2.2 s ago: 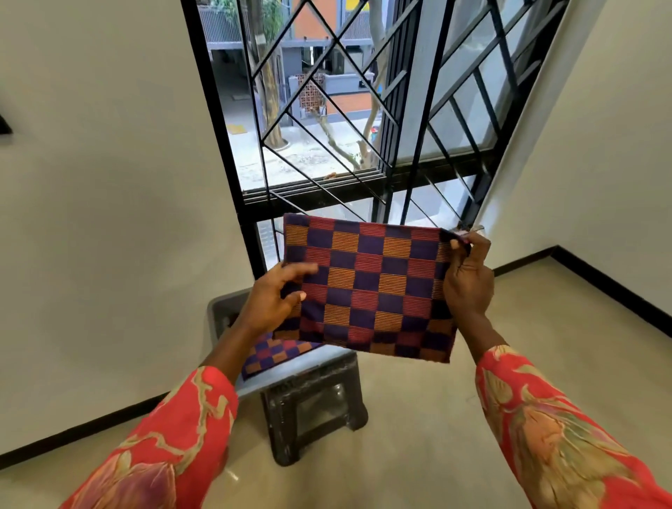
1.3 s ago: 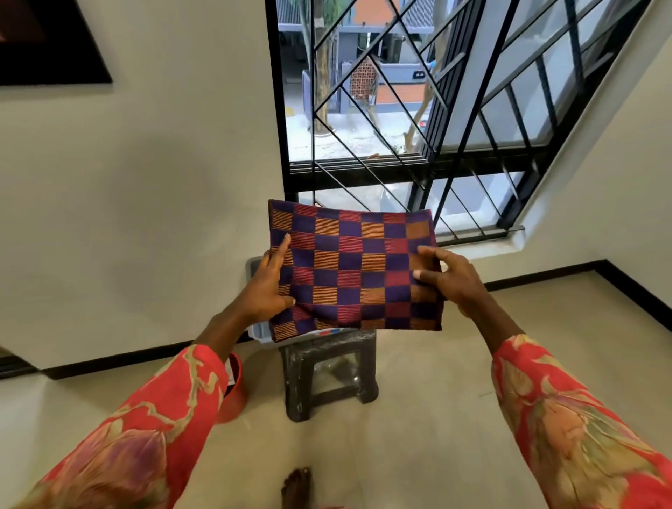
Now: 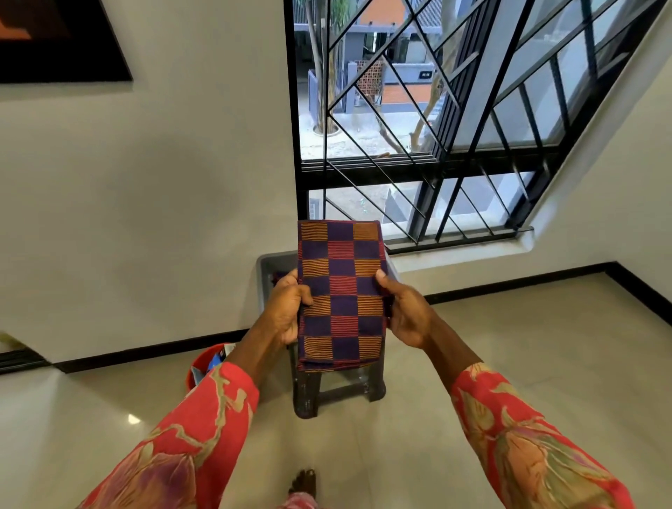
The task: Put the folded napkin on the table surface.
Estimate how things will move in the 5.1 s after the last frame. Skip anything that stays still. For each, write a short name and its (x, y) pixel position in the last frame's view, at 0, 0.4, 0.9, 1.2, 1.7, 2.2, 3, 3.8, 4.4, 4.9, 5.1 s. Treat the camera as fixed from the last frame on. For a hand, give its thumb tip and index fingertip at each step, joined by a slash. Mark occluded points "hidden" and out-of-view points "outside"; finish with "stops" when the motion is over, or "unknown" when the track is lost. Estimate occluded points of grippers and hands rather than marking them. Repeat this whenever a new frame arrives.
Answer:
purple, orange and red checkered napkin: (341, 294) (342, 322) (331, 318) (316, 350) (335, 459) outside outside hidden hidden hidden hidden
left hand: (315, 301)/(325, 272) (329, 310)/(320, 286) (312, 317)/(326, 288) (295, 336)/(311, 324) (314, 423)/(344, 406) outside outside unknown
right hand: (375, 276)/(363, 278) (364, 316)/(361, 305) (352, 329)/(356, 306) (339, 361)/(342, 338) (360, 498)/(373, 461) outside unknown

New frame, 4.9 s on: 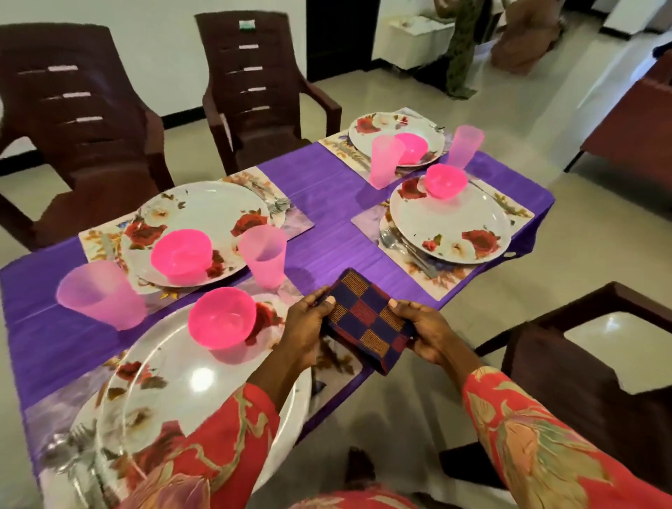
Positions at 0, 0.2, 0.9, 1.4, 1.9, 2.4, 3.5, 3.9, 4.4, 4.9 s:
purple, orange and red checkered napkin: (365, 318) (389, 298) (427, 262) (495, 207) (517, 180) (505, 181) (506, 182) (506, 182) hidden hidden
left hand: (334, 302)/(336, 288) (356, 287)/(355, 281) (395, 249)/(394, 242) (472, 202)/(475, 193) (496, 176)/(493, 161) (490, 179)/(490, 173) (474, 172)/(469, 166) (403, 205)/(384, 205) (239, 343)/(214, 330) outside
right hand: (387, 306)/(386, 308) (405, 286)/(407, 287) (449, 242)/(446, 247) (515, 191)/(512, 195) (529, 179)/(531, 178) (526, 176)/(522, 176) (492, 172)/(487, 179) (401, 204)/(393, 208) (254, 336)/(246, 335) (131, 494)/(119, 493)

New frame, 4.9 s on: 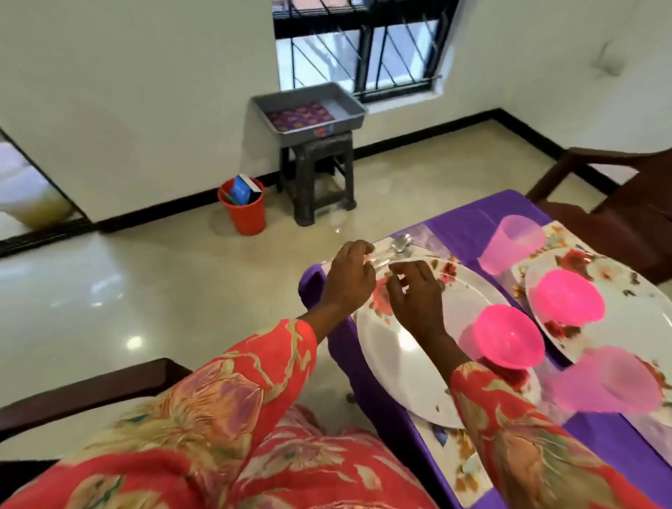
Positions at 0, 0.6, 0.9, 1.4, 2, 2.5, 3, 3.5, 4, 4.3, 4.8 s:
purple, orange and red checkered napkin: (299, 117) (299, 117) (299, 117) (299, 117) (299, 117) (299, 117) (301, 121) (300, 103) (309, 78) (313, 65) (309, 45)
left hand: (365, 264)/(368, 250) (334, 178)/(342, 169) (285, 144)/(293, 138) (268, 121)/(273, 120) (304, 94)/(306, 92) (289, 119)/(290, 112) (291, 134)/(289, 141) (286, 116)/(279, 114) (285, 72)/(280, 77) (300, 59)/(287, 51) (302, 38)/(296, 43)
right hand: (391, 272)/(388, 268) (361, 194)/(360, 195) (308, 156)/(311, 160) (295, 139)/(296, 139) (336, 92)/(337, 96) (330, 107)/(332, 111) (329, 124)/(336, 129) (332, 109)/(332, 106) (326, 65)/(330, 62) (328, 49)/(325, 43) (322, 17)/(324, 16)

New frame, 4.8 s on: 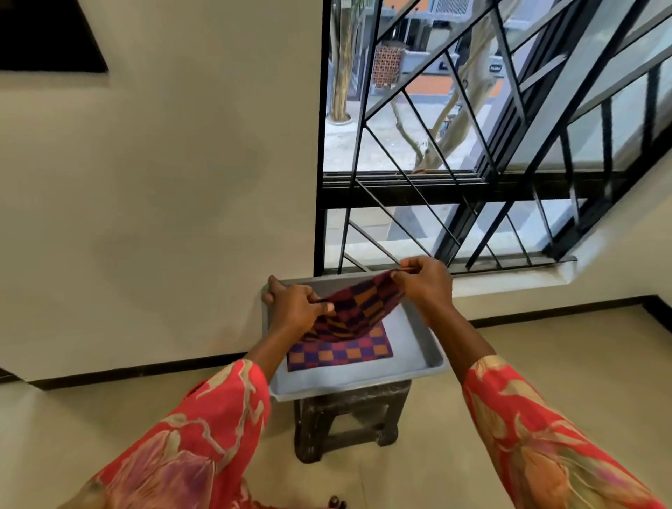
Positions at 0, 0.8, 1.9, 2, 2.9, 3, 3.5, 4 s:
purple, orange and red checkered napkin: (352, 307) (260, 389) (323, 453) (334, 473) outside outside outside outside
left hand: (337, 306)/(322, 310) (272, 326)/(261, 346) (272, 417)/(307, 407) (297, 459)/(314, 420) outside outside outside outside
right hand: (391, 270)/(397, 265) (254, 416)/(259, 416) (367, 391)/(366, 394) (384, 413)/(381, 415) outside outside outside outside

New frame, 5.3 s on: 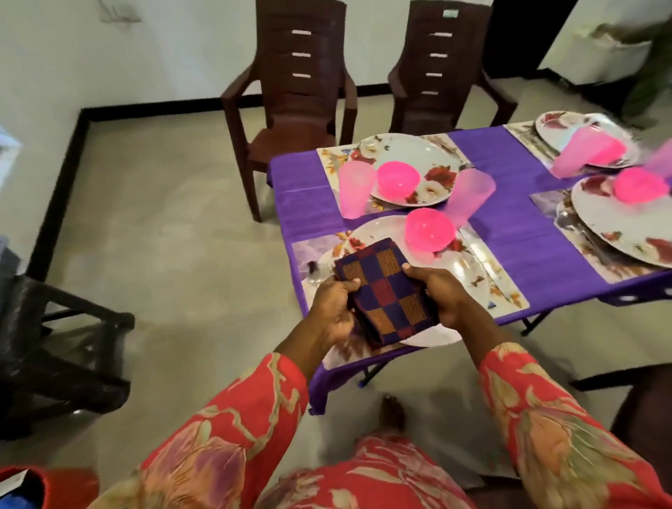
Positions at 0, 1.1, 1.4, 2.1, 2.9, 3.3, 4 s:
purple, orange and red checkered napkin: (385, 293) (522, 250) (520, 251) (515, 254) (524, 249) (524, 249) hidden
left hand: (362, 288)/(366, 273) (518, 240)/(506, 230) (517, 245)/(507, 228) (540, 277)/(502, 229) (458, 253)/(451, 228) (279, 282)/(278, 268) outside
right hand: (400, 267)/(393, 276) (541, 232)/(537, 231) (545, 233)/(530, 230) (529, 235)/(523, 225) (461, 222)/(453, 228) (309, 261)/(302, 254) (52, 357)/(45, 352)

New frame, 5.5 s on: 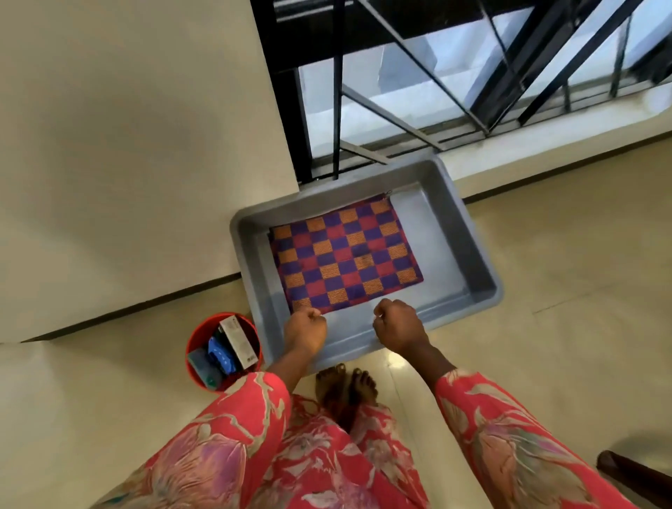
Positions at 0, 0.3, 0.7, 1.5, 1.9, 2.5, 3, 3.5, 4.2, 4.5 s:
purple, orange and red checkered napkin: (345, 255) (345, 255) (346, 253) (336, 276) (381, 300) (398, 241) (401, 239) (435, 265) (431, 308) (380, 370)
left hand: (318, 315)/(322, 317) (309, 298)/(296, 307) (312, 293)/(309, 289) (274, 282)/(309, 279) (305, 283)/(323, 297) (317, 253)/(314, 238) (333, 268)/(323, 259) (406, 342)/(445, 288) (400, 402)/(434, 294) (368, 461)/(390, 380)
right hand: (376, 313)/(378, 309) (360, 302)/(359, 290) (349, 304)/(348, 282) (364, 278)/(357, 268) (373, 252)/(361, 265) (512, 205)/(502, 166) (497, 226)/(489, 212) (515, 220)/(501, 215) (472, 338)/(468, 319) (419, 425)/(404, 394)

